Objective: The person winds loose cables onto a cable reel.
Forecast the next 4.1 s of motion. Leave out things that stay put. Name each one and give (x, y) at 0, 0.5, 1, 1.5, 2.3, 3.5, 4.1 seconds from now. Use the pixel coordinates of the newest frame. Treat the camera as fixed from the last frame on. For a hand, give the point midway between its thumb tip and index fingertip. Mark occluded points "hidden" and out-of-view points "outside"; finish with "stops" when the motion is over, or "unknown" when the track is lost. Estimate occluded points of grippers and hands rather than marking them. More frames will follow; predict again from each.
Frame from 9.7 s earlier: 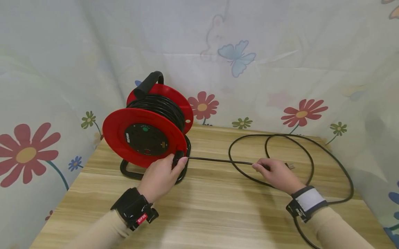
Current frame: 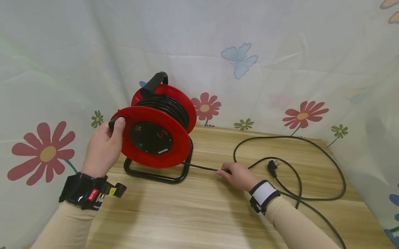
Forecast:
black power cable with plug: (276, 158) (276, 159) (275, 159) (275, 161) (272, 162) (273, 151) (281, 160)
left hand: (129, 123) (134, 125) (139, 126) (148, 126) (167, 132) (172, 134) (172, 135)
right hand: (222, 173) (216, 173) (212, 173) (207, 173) (196, 167) (267, 154) (285, 164)

